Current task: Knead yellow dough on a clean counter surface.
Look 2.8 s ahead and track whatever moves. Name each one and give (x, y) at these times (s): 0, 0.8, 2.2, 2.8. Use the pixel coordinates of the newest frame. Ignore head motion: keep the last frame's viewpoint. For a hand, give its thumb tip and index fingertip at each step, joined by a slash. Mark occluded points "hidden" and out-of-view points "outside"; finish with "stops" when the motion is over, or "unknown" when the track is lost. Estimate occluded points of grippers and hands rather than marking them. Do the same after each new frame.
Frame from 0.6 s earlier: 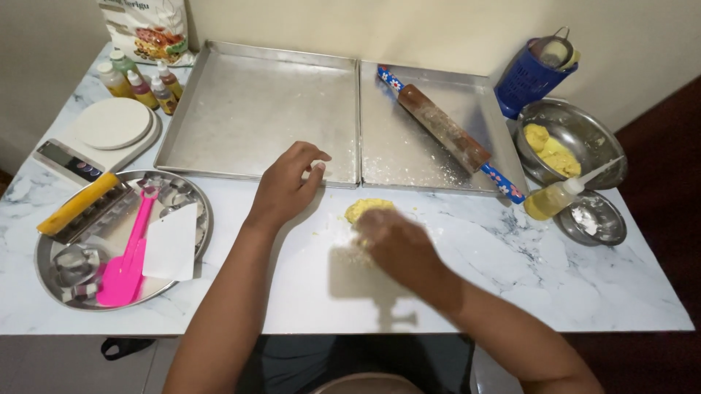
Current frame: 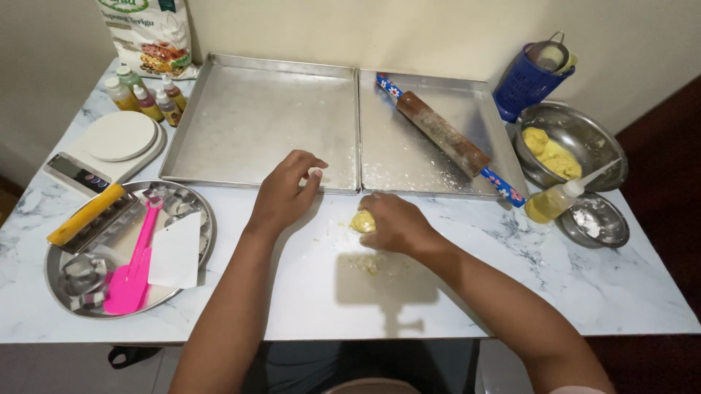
yellow dough lump: (366, 221) (389, 224) (370, 246) (373, 240)
right hand: (365, 243)/(363, 211) (397, 219)/(395, 197) (375, 235)/(361, 232) (382, 240)/(358, 224)

